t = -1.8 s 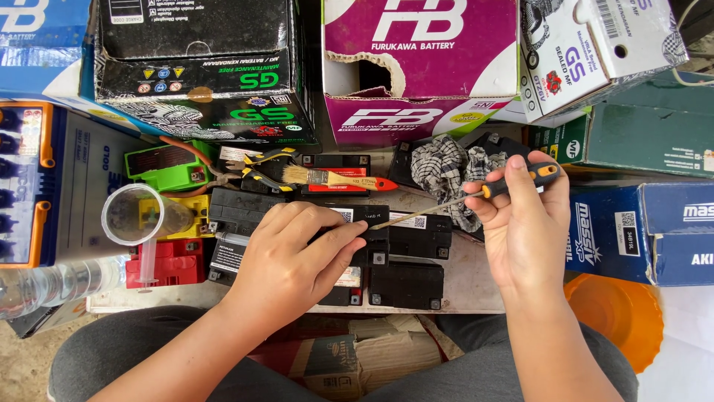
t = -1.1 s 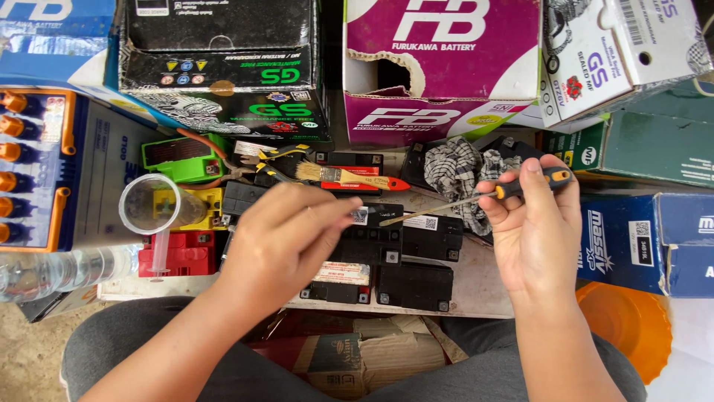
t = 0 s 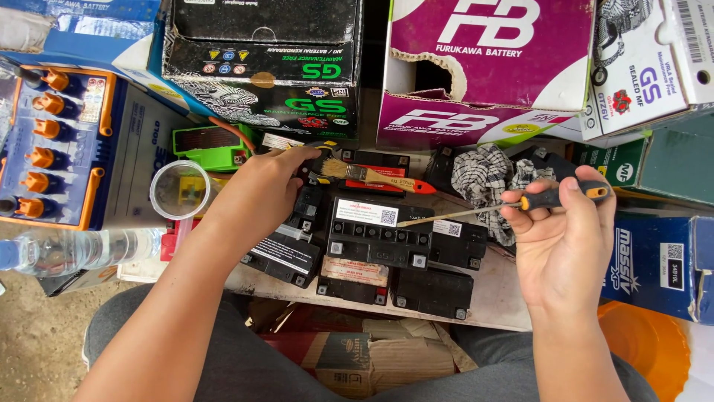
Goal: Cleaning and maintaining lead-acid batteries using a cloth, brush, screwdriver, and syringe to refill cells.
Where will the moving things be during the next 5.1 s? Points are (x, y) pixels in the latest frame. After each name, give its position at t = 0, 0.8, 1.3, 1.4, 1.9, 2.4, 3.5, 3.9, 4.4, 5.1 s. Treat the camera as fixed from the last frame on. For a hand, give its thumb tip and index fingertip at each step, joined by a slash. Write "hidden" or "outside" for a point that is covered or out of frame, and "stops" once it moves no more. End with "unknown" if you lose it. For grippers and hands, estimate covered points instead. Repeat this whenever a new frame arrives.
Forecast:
black and orange screwdriver: (524, 203) (511, 215) (498, 216) (494, 218) (499, 204) (500, 211) (471, 250) (490, 200) (479, 257) (495, 218)
black GS battery with white QR label: (380, 232) (380, 232) (380, 232) (380, 232) (385, 233) (403, 237) stops
left hand: (291, 181)/(317, 149) (303, 191)/(323, 152) (285, 207)/(333, 157) (302, 210)/(332, 154) (349, 266)/(372, 184) (371, 272)/(380, 201) (370, 278)/(384, 202) stops
right hand: (566, 185)/(579, 173) (554, 203)/(582, 185) (545, 210)/(575, 192) (538, 215)/(572, 196) (549, 198)/(562, 187) (548, 209)/(574, 194) (489, 264)/(586, 220) (530, 188)/(593, 144) (501, 275)/(630, 230) (541, 217)/(618, 174)

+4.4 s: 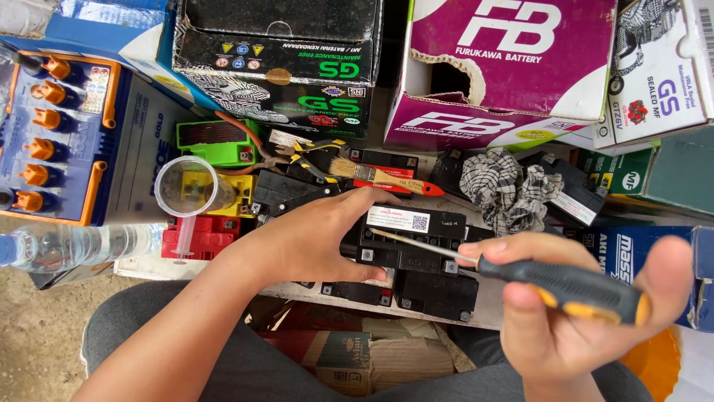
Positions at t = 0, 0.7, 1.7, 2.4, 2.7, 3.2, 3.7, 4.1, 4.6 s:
black and orange screwdriver: (504, 269) (517, 229) (540, 235) (509, 228) (506, 214) (507, 204) (503, 201) (489, 203) (486, 206)
small black rubber cell cap: (369, 234) (369, 234) hidden hidden hidden (379, 221) (382, 207) (374, 205) (330, 188)
left hand: (381, 281)/(397, 205) (384, 283)/(396, 203) (369, 234)/(396, 195) (364, 230)/(400, 193) (370, 227)/(399, 193) (378, 221)/(398, 195) (377, 212)/(382, 208) (370, 204)/(373, 202) (320, 193)/(326, 189)
right hand: (523, 287)/(673, 252) (566, 230)/(648, 190) (588, 237)/(684, 189) (551, 222)/(611, 193) (553, 203)/(598, 175) (554, 194)/(586, 169) (549, 193)/(576, 172) (533, 199)/(552, 180) (529, 200)/(548, 182)

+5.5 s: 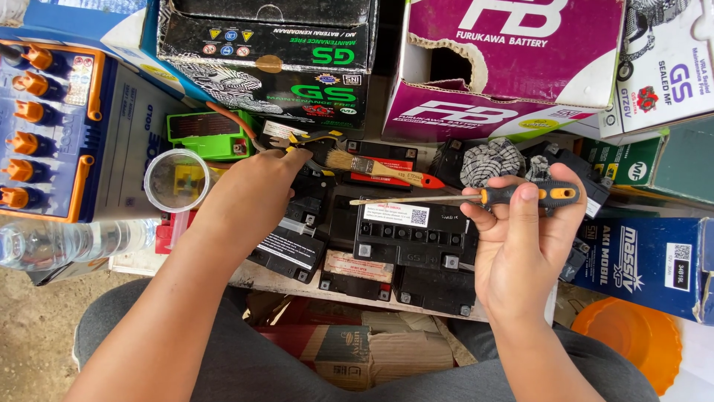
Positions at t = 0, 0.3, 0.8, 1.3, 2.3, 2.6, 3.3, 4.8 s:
black and orange screwdriver: (484, 197) (486, 196) (520, 195) (542, 218) (540, 220) (532, 201) (536, 214) (521, 186)
small black rubber cell cap: (388, 231) (388, 231) (388, 231) (388, 231) (388, 231) (388, 231) (388, 231) (322, 166)
left hand: (267, 191)/(303, 156) (279, 177)/(316, 138) (385, 279)/(405, 181) (384, 278)/(404, 190) (385, 277)/(403, 188) (385, 277)/(404, 186) (378, 236)/(404, 192) (315, 166)/(317, 162)
right hand: (529, 190)/(550, 172) (531, 189)/(551, 171) (571, 184)/(605, 160) (596, 216)/outside (585, 215)/outside (584, 185)/(686, 133) (586, 208)/(699, 148) (574, 172)/(604, 139)

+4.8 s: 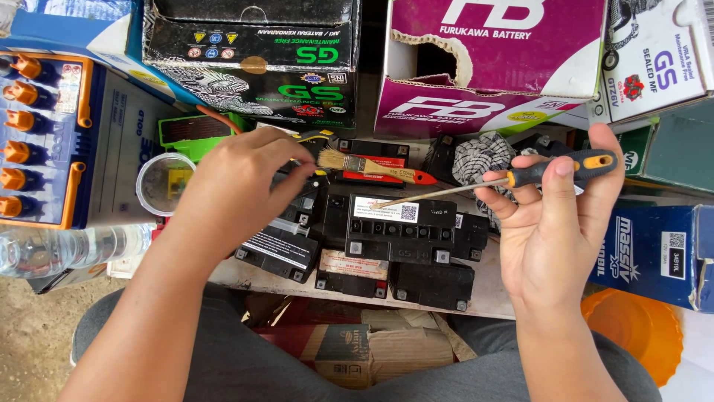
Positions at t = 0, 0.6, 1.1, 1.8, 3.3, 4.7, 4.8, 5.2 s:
black and orange screwdriver: (511, 179) (514, 180) (517, 181) (554, 204) (540, 206) (518, 189) (519, 189) (512, 187)
left hand: (304, 165)/(307, 161) (260, 185)/(269, 185) (253, 183)/(265, 185) (390, 269)/(398, 192) (382, 253)/(378, 221) (380, 238)/(383, 217) (377, 233)/(383, 218) (379, 226)/(385, 216)
right hand: (562, 162)/(592, 128) (566, 163)/(599, 132) (572, 166)/(606, 133) (607, 184)/(698, 143) (592, 189)/(688, 140) (563, 164)/(585, 152) (562, 164)/(584, 152) (551, 163)/(568, 153)

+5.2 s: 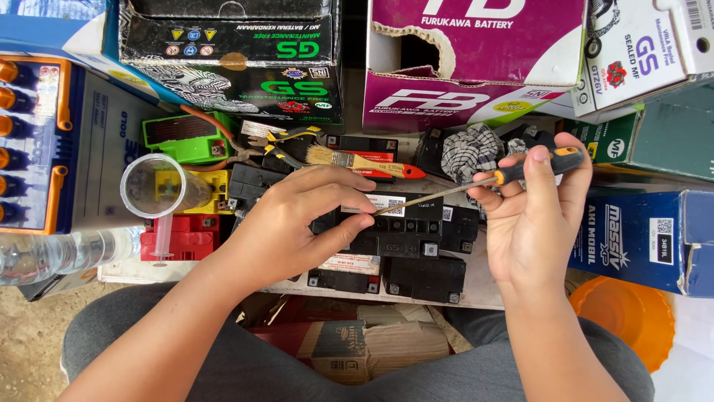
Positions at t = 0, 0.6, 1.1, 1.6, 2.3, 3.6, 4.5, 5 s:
black and orange screwdriver: (500, 178) (499, 176) (498, 178) (500, 179) (502, 179) (554, 206) (551, 185) (531, 182)
small black rubber cell cap: (371, 214) (283, 164) hidden hidden hidden hidden hidden hidden
left hand: (367, 221)/(372, 211) (278, 164)/(279, 157) (251, 177)/(257, 177) (244, 178)/(260, 185) (230, 182)/(264, 168) (388, 264)/(387, 223) stops
right hand: (537, 153)/(554, 142) (535, 153)/(551, 140) (534, 153)/(551, 141) (538, 153)/(554, 140) (540, 154)/(555, 139) (616, 191)/(635, 185) (605, 154)/(665, 121) (579, 153)/(624, 118)

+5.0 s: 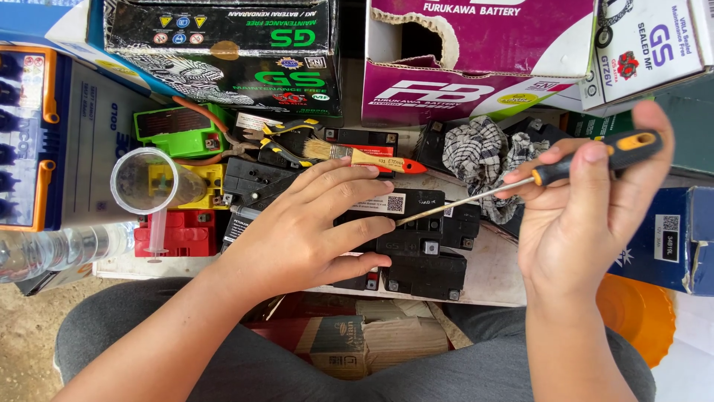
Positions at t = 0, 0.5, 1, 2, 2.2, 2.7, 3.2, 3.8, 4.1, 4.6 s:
black and orange screwdriver: (539, 176) (522, 171) (508, 171) (513, 170) (514, 171) (515, 171) (515, 173) (514, 173) (518, 172) (572, 177)
small black rubber cell cap: (397, 223) (393, 223) (382, 218) hidden hidden hidden hidden hidden hidden hidden
left hand: (395, 261)/(391, 223) (388, 236)/(385, 218) (375, 221)/(379, 211) (235, 178)/(245, 178) (235, 180)/(250, 181) (222, 187)/(241, 200) (219, 186)/(234, 198) (226, 185)/(243, 191) (263, 149)/(269, 141) (401, 261)/(407, 207)
right hand: (591, 146)/(638, 110) (567, 142)/(583, 118) (549, 145)/(561, 123) (554, 143)/(570, 123) (556, 145)/(572, 125) (557, 144)/(573, 123) (557, 146)/(573, 123) (557, 146)/(574, 124) (561, 146)/(580, 123) (638, 149)/(682, 108)

